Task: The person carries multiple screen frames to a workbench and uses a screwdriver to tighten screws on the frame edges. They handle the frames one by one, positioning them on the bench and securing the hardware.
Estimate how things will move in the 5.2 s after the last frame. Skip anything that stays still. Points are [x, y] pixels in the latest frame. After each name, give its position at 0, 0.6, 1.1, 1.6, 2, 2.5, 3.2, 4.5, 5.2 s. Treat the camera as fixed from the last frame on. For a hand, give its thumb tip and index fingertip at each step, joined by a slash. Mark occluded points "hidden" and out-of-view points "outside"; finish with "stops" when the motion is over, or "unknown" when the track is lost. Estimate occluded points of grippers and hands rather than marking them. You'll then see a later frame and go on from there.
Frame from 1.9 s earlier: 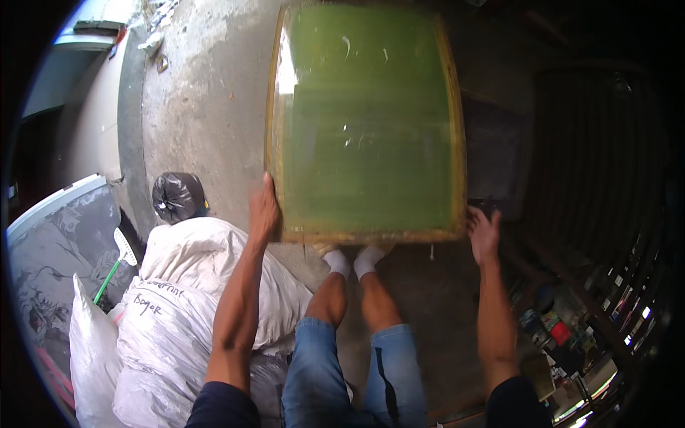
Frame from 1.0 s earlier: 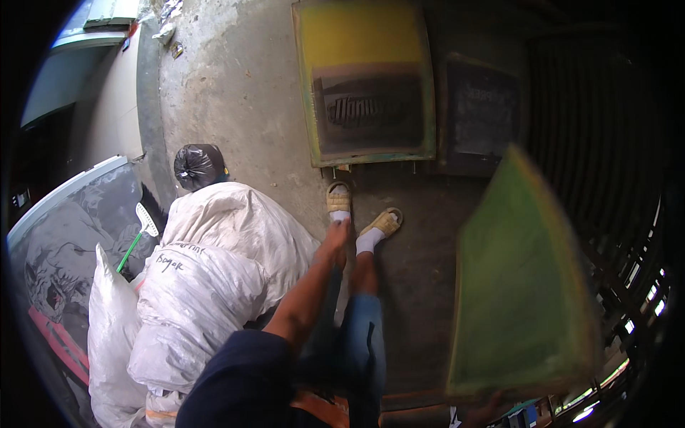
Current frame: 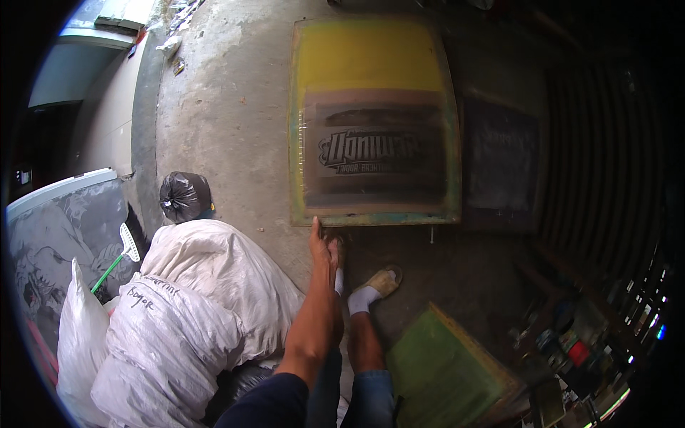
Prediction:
green mesh screen frame: [447, 372] [447, 379] [424, 414] outside outside outside outside outside outside
yellow screen frame with black logo: [375, 123] [393, 86] [355, 41] outside outside outside outside [561, 413] [557, 408]
left hand: [313, 220]/[322, 217] [294, 168]/[304, 162] unknown
right hand: [449, 418]/[462, 410] [450, 411]/[467, 408] outside outside outside outside outside outside outside

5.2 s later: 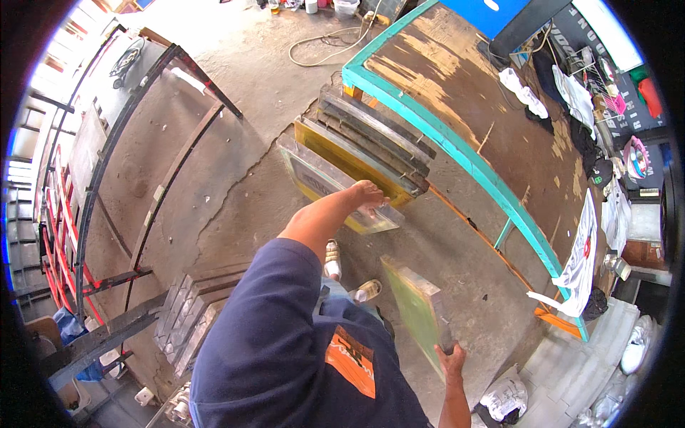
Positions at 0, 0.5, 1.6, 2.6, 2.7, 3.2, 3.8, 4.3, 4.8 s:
green mesh screen frame: [417, 310] [386, 299] [328, 213] hidden hidden hidden hidden hidden hidden
yellow screen frame with black logo: [330, 186] [338, 193] [329, 166] hidden hidden hidden hidden hidden hidden
left hand: [372, 218]/[386, 201] [380, 212]/[390, 199] [315, 364]/[316, 364] [472, 370]/[473, 363] [470, 377]/[471, 371] [469, 386]/[468, 384] outside/[477, 424] outside outside
right hand: [435, 348]/[448, 348] [410, 339]/[427, 336] [336, 201]/[348, 182] [352, 374]/[347, 366] [356, 417]/[353, 412] outside/[378, 427] outside outside outside

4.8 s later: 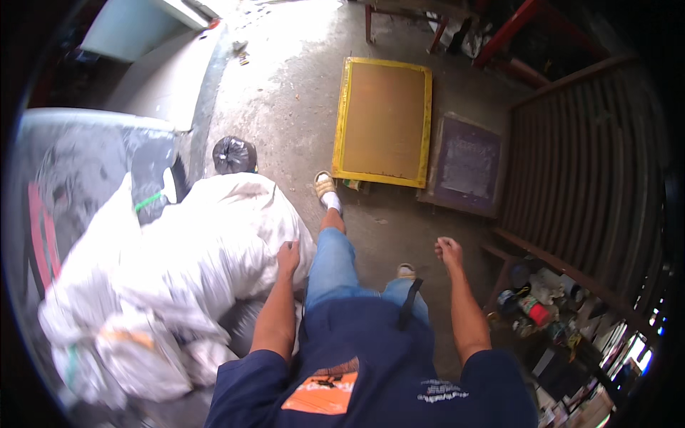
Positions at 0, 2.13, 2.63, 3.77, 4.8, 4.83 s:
tan screen frame with bright yellow border: [383, 122] [466, 303] [428, 308] [421, 301] [374, 381] [372, 383]
purple screen frame with blue patch: hidden [385, 123] [387, 121] [394, 108] [457, 320] [456, 334]
left hand: [296, 241]/[293, 246] [342, 167]/[336, 172] [340, 147]/[332, 156] [389, 67]/[376, 74] [433, 327]/[449, 304] [434, 339]/[450, 318]
right hand: [438, 240]/[437, 239] [379, 207]/[389, 207] [372, 213]/[381, 211] [399, 245]/[403, 245] [361, 418]/[354, 419] [361, 419]/[353, 420]

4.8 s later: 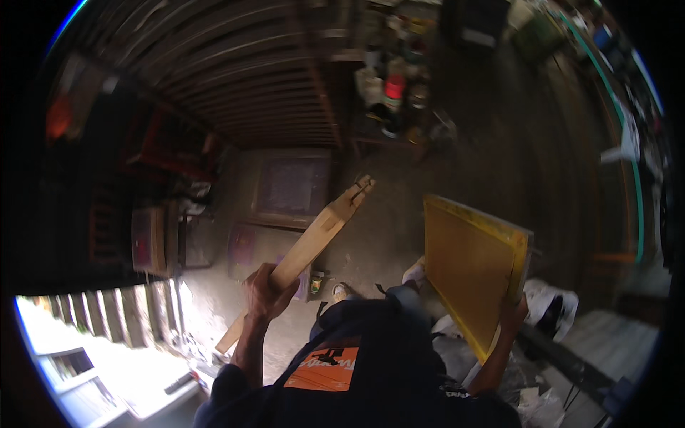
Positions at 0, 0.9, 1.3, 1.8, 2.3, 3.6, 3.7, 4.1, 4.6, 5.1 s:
tan screen frame with bright yellow border: [475, 271] [549, 245] [559, 200] [566, 113] [542, 53] [532, 36] stops
purple screen frame with blue patch: [302, 255] [551, 99] [543, 60] [531, 35] [522, 23] outside outside [541, 1] [527, 18] [499, 25]
left hand: [296, 278]/[278, 270] [547, 79]/[541, 75] [547, 45]/[540, 43] [531, 18]/[527, 19] [536, 11]/[529, 11] outside outside outside outside/[533, 0] [568, 89]/[570, 93]
right hand: [502, 290]/[512, 293] [594, 217]/[594, 230] [597, 163]/[599, 174] [584, 80]/[589, 88] [556, 29]/[559, 33] [533, 6]/[535, 6] outside outside outside [497, 8]/[493, 5]

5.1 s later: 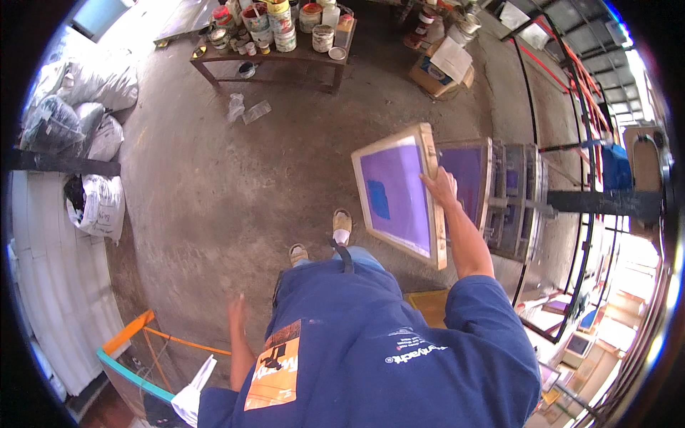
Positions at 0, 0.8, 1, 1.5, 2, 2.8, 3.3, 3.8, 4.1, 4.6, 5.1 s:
purple screen frame with blue patch: [398, 194] [419, 196] [416, 186] [416, 186] hidden hidden hidden hidden hidden hidden hidden
gray screen frame with two purple patches: [184, 19] [184, 19] [184, 19] [184, 19] [184, 19] [184, 19] [184, 19] [184, 19] [184, 19] [169, 6] outside
left hand: [243, 292]/[245, 301] [235, 314]/[237, 322] [231, 312]/[232, 320] [157, 238]/[162, 246] [131, 145]/[135, 151] [106, 65]/[108, 69] [141, 42]/[140, 47] [161, 35]/[161, 41] [162, 33]/[159, 41] [147, 16]/[145, 25] outside/[127, 3]
right hand: [421, 175]/[437, 177] [451, 182]/[462, 184] [441, 170]/[450, 169] [291, 154]/[300, 156] [226, 78]/[233, 77] [168, 40]/[173, 41] [179, 28]/[182, 30] [188, 30]/[196, 31] [191, 29]/[197, 35] [173, 15]/[176, 21] unknown

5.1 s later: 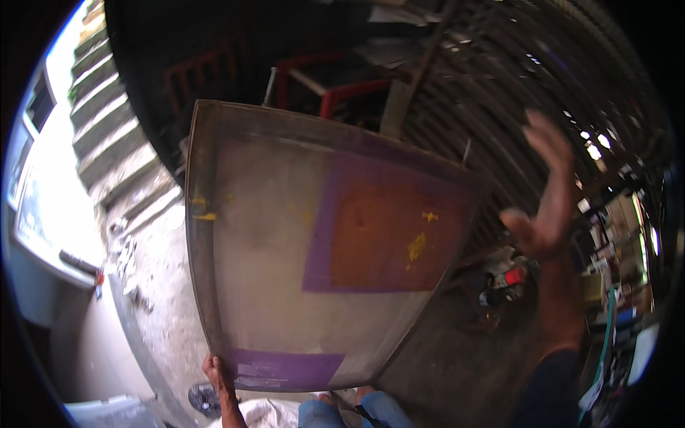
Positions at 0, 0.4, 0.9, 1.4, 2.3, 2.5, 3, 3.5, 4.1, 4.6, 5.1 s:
gray screen frame with two purple patches: [321, 246] [411, 326] [469, 360] [474, 381] [436, 373] [442, 377] [446, 383] [459, 385] [472, 413] outside outside
yellow mesh screen with dark wooden frame: hidden [284, 286] [284, 286] [284, 286] [311, 308] [310, 303] [310, 302] [327, 286] [282, 301] [402, 368] [535, 364]
left hand: [216, 353]/[226, 356] [303, 332]/[286, 319] [338, 369]/[337, 377] [332, 382]/[336, 391] [289, 347]/[288, 355] [291, 345]/[288, 354] [293, 341]/[294, 344] [323, 331]/[319, 332] [272, 286]/[253, 286] [455, 360]/[447, 343] [539, 360]/[534, 349]
right hand: [500, 232]/[527, 144] [522, 285]/[528, 236] [502, 379]/[515, 366] [521, 371]/[528, 371] [418, 390]/[427, 386] [368, 384]/[377, 376] [368, 385]/[376, 378] [468, 398]/[481, 394] [472, 422]/[478, 422] outside outside

